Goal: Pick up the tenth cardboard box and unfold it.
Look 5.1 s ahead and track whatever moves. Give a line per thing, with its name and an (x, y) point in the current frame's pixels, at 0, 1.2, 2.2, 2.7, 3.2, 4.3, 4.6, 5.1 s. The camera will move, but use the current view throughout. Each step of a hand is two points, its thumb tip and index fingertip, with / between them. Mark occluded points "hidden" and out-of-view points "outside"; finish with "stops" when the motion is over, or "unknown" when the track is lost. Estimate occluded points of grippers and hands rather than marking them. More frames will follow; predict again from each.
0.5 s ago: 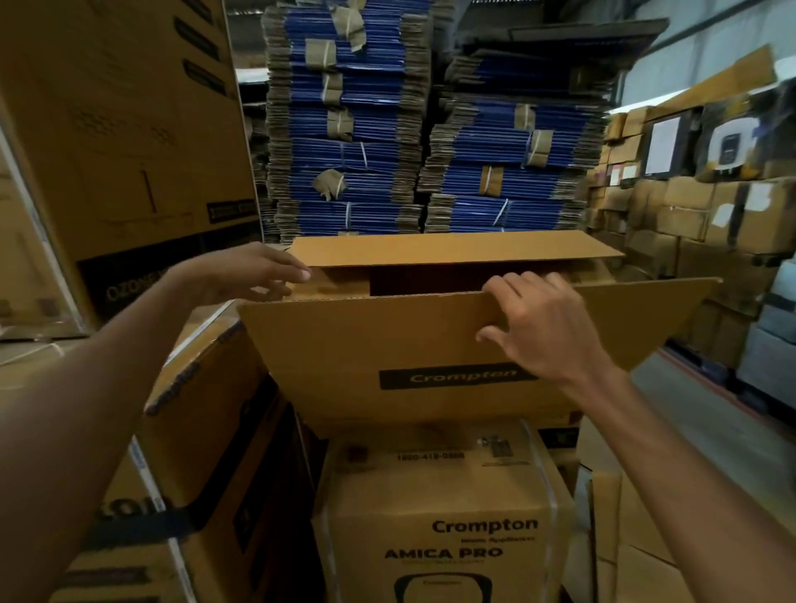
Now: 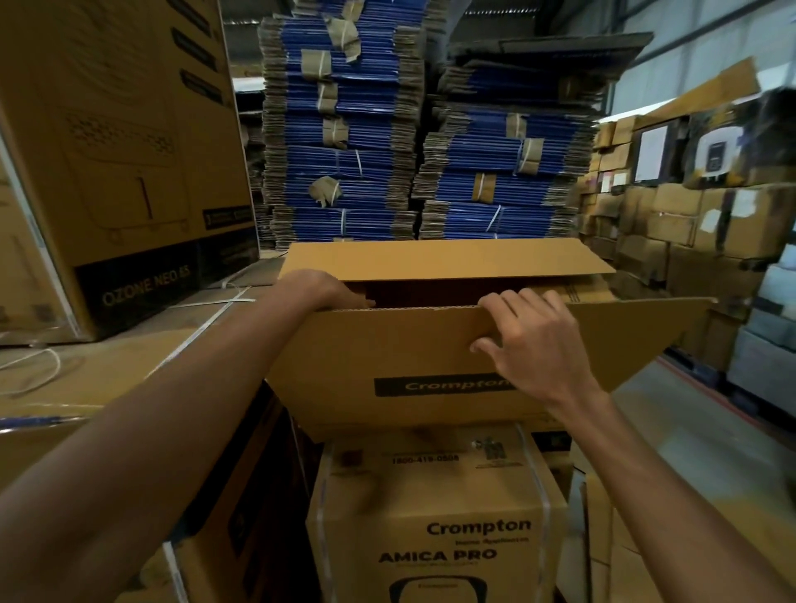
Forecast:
brown Crompton cardboard box: (445, 333) (447, 315) (439, 307) (434, 307) (435, 312) (434, 362) (441, 355) (415, 330)
left hand: (378, 317)/(353, 301) (373, 315)/(360, 231) (299, 290)/(302, 297) (296, 288)/(287, 281) (297, 289)/(286, 272) (447, 277)/(444, 313) (452, 402)/(437, 351) (375, 338)/(359, 326)
right hand: (479, 343)/(489, 302) (479, 350)/(485, 327) (454, 288)/(478, 306) (538, 323)/(548, 323) (567, 245)/(587, 238) (482, 255)/(485, 266) (451, 249)/(458, 245) (449, 353)/(421, 380)

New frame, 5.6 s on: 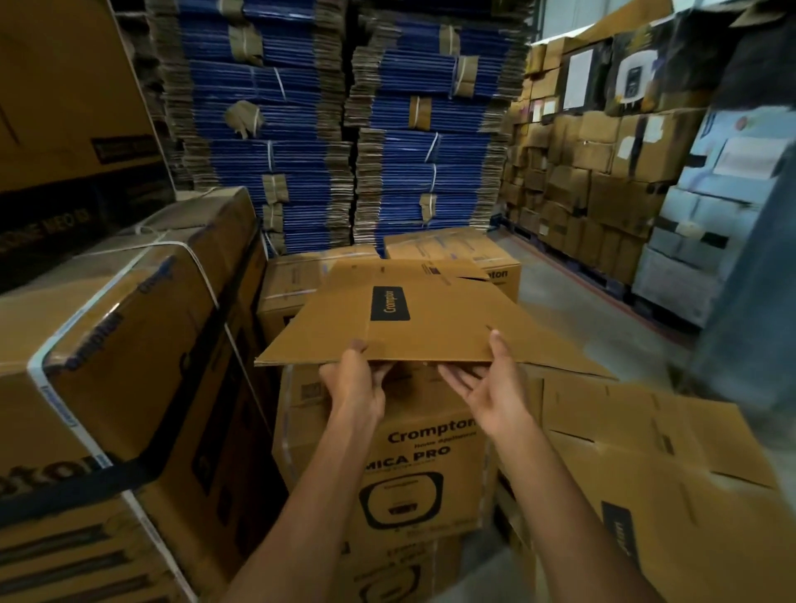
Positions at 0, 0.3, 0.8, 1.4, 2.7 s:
brown Crompton cardboard box: (417, 313) (425, 321) (510, 331) (778, 436) (697, 548)
left hand: (373, 343)/(351, 336) (379, 353)/(358, 350) (452, 371)/(430, 363) (691, 496)/(654, 469) outside
right hand: (486, 331)/(484, 341) (496, 349)/(491, 347) (592, 379)/(582, 372) outside outside

